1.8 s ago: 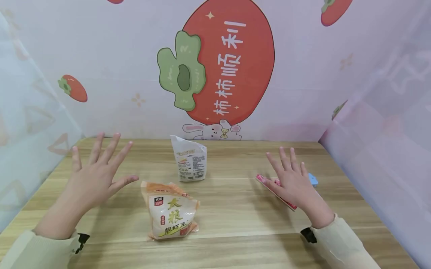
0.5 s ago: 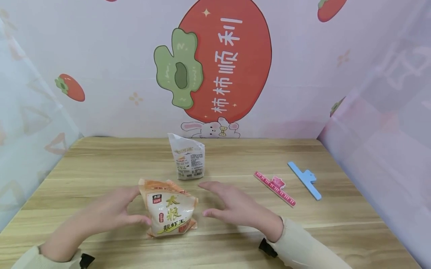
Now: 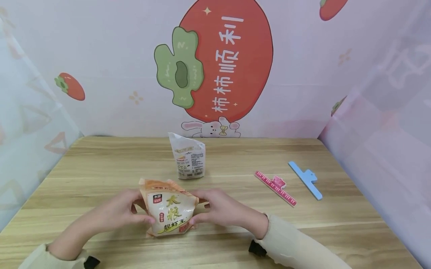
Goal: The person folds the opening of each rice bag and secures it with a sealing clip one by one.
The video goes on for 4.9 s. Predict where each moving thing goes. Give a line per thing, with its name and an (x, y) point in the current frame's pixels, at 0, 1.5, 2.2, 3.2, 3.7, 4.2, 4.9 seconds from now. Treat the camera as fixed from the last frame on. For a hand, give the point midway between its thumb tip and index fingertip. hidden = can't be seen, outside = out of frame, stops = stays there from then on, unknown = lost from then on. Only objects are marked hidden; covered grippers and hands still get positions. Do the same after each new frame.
orange and white rice bag: (170, 210) (191, 205) (206, 205) stops
left hand: (157, 214) (181, 209) (196, 209) (208, 183) (210, 183) (209, 179) (211, 179)
right hand: (184, 211) (207, 206) (223, 205) (217, 184) (213, 182) stops

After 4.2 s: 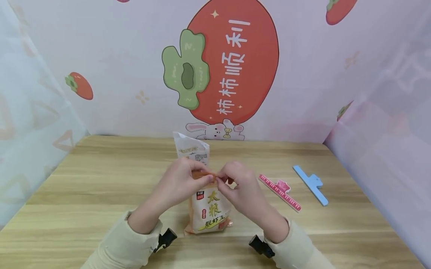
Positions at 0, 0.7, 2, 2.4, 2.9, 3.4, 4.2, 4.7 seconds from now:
orange and white rice bag: (210, 205) (210, 206) (210, 205) (210, 206) (210, 206) (210, 206) (202, 199) (201, 198)
left hand: (213, 180) (215, 180) (211, 181) (212, 183) (215, 182) (214, 183) (205, 177) (204, 176)

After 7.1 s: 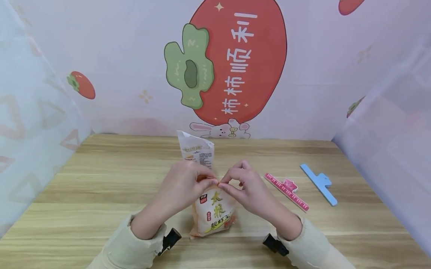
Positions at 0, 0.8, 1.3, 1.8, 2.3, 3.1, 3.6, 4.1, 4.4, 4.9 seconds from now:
right hand: (220, 189) (229, 195) (234, 197) (235, 196) (235, 198) (272, 172) (289, 172) (291, 182) (291, 186) (290, 190)

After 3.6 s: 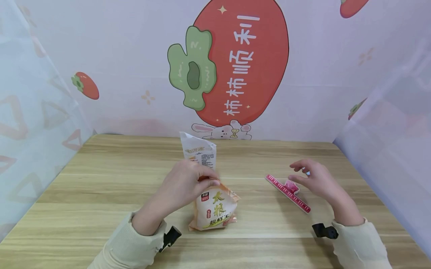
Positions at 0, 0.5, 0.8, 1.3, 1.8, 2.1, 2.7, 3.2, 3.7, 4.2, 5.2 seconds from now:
pink sealing clip: (289, 192) (289, 192) (291, 194) (292, 196) (291, 195) (291, 196) (287, 192) (277, 188) (265, 192) (257, 198) (249, 202)
right hand: (291, 173) (293, 183) (293, 187) (292, 191) (289, 188) (289, 189) (285, 186) (275, 183) (266, 192) (257, 195) (253, 201)

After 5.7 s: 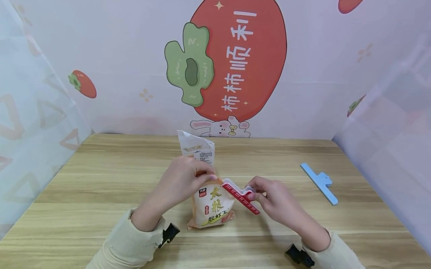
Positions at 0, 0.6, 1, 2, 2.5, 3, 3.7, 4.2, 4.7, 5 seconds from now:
pink sealing clip: (242, 196) (239, 195) (238, 195) (234, 193) (234, 193) (233, 192) (231, 191) (228, 189) (226, 188) (224, 186)
right hand: (247, 196) (244, 196) (243, 196) (240, 194) (240, 194) (238, 192) (237, 191) (234, 188) (232, 188) (230, 186)

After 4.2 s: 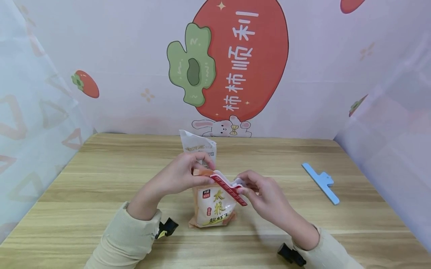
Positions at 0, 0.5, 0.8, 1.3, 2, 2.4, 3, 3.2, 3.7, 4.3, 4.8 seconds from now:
orange and white rice bag: (215, 201) (215, 200) (215, 200) (214, 199) (214, 199) (214, 199) (214, 199) (214, 199) (214, 198) (218, 198) (229, 193)
pink sealing clip: (230, 188) (228, 188) (226, 186) (224, 184) (224, 182) (224, 182) (224, 182) (224, 183) (224, 183) (228, 183) (239, 178)
left hand: (213, 180) (215, 185) (214, 187) (214, 184) (216, 182) (216, 183) (201, 188) (199, 196) (202, 208) (207, 207) (218, 201)
right hand: (236, 188) (234, 187) (232, 185) (230, 181) (234, 198) (235, 199) (230, 203) (230, 202) (228, 204) (232, 205) (242, 201)

